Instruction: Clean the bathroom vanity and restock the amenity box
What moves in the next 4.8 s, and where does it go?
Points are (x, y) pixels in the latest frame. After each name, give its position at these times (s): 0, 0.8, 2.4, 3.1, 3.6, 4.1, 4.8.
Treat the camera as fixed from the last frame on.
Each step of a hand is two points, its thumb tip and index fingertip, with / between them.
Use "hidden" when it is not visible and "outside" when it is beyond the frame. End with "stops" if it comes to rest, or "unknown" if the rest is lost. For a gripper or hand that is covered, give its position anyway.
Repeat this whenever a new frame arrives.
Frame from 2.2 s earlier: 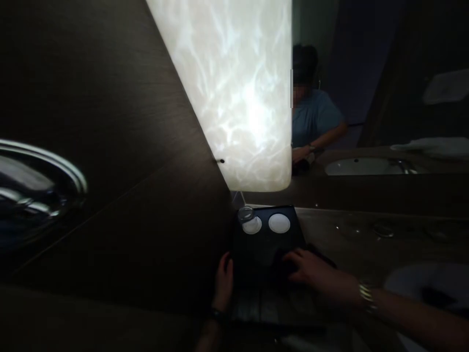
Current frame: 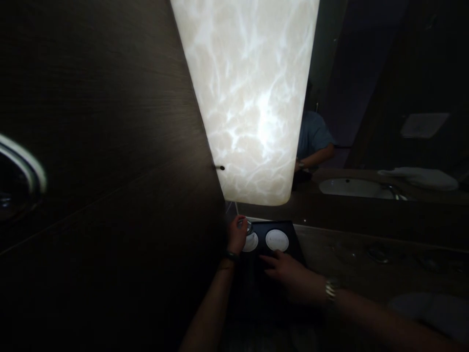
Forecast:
dark purple cleaning cloth: (277, 279) (306, 316) (321, 279) outside outside outside outside
left hand: (245, 220)/(247, 219) (247, 218)/(248, 218) (224, 277)/(216, 267) (221, 261)/(217, 260) (221, 271)/(214, 260) (218, 269)/(212, 261) (221, 268)/(211, 263)
right hand: (284, 294)/(268, 284) (293, 323)/(283, 317) (311, 266)/(306, 250) outside/(325, 351) outside outside outside

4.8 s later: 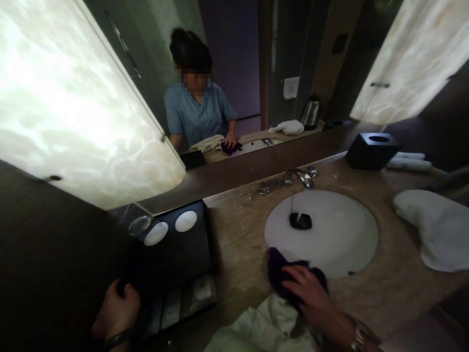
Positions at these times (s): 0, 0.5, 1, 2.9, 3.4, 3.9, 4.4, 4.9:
dark purple cleaning cloth: (293, 278) (387, 231) (381, 211) (339, 175) (321, 186) (353, 197) (358, 178) (339, 180)
black soap dish: (300, 221) (300, 221) (300, 221) (300, 221) (300, 221) (299, 219) (321, 226) hidden
right hand: (304, 309)/(280, 292) (392, 235)/(384, 224) (380, 203)/(367, 200) (332, 168)/(329, 167) (324, 184)/(315, 178) (356, 192)/(347, 188) (356, 174)/(349, 168) (336, 177)/(332, 168)

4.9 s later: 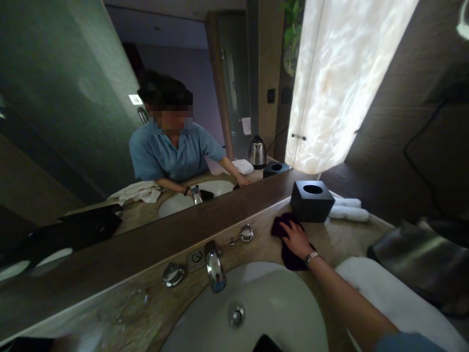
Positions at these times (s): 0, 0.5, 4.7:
dark purple cleaning cloth: (289, 240) outside outside
right hand: (284, 236)/(280, 222) (259, 333)/(257, 308) outside

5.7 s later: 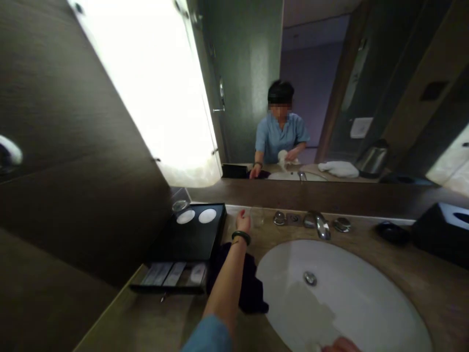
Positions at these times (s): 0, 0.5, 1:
clear drinking glass: (255, 217) (250, 220) (285, 250)
left hand: (250, 214)/(248, 209) (244, 211)/(246, 210) (289, 236)/(285, 237)

